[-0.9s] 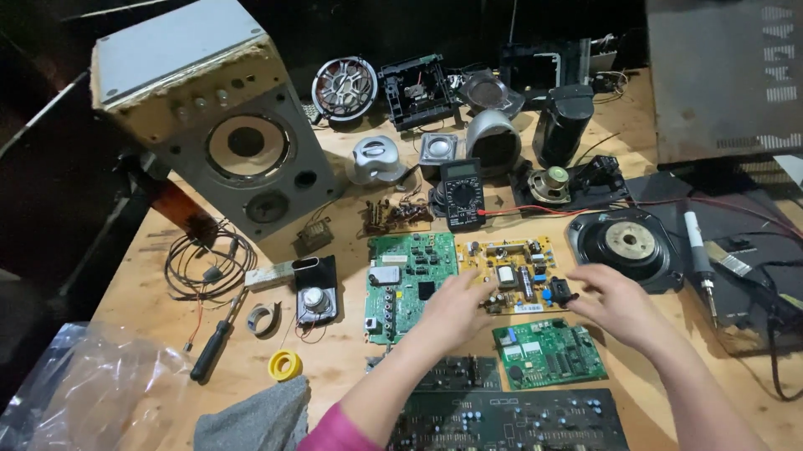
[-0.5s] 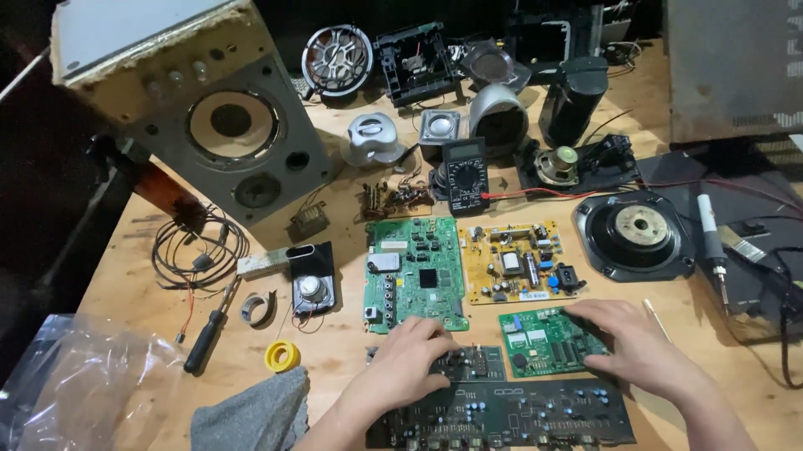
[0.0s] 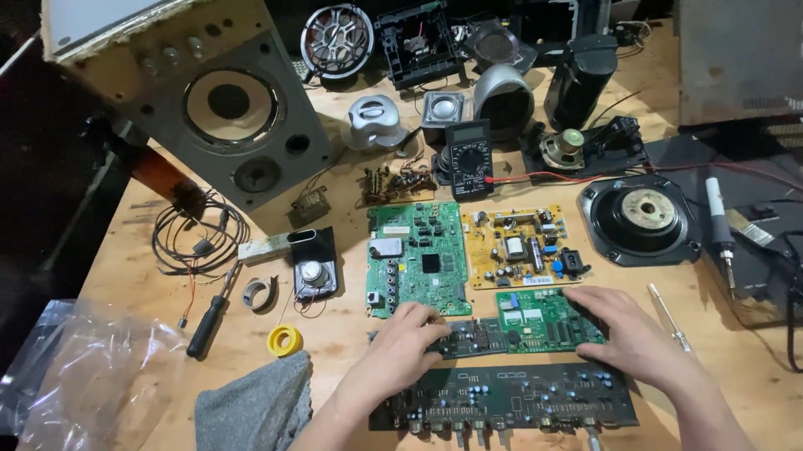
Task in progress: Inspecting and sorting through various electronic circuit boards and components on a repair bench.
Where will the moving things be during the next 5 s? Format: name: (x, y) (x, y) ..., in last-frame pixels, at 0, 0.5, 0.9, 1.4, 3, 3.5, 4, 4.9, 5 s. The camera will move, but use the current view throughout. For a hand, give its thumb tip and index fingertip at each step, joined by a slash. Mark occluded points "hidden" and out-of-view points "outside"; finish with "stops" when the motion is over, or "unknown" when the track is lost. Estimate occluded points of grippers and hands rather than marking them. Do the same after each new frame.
left hand: (437, 356)/(448, 329) (406, 373)/(406, 325) (389, 360)/(394, 323) (397, 333)/(396, 323) (386, 319)/(387, 311) (380, 315)/(382, 308) (369, 315)/(369, 307) (405, 384)/(396, 343) (355, 316)/(351, 301)
right hand: (578, 352)/(565, 291) (583, 359)/(565, 294) (584, 356)/(566, 297) (583, 355)/(566, 298) (480, 305)/(484, 301) unknown

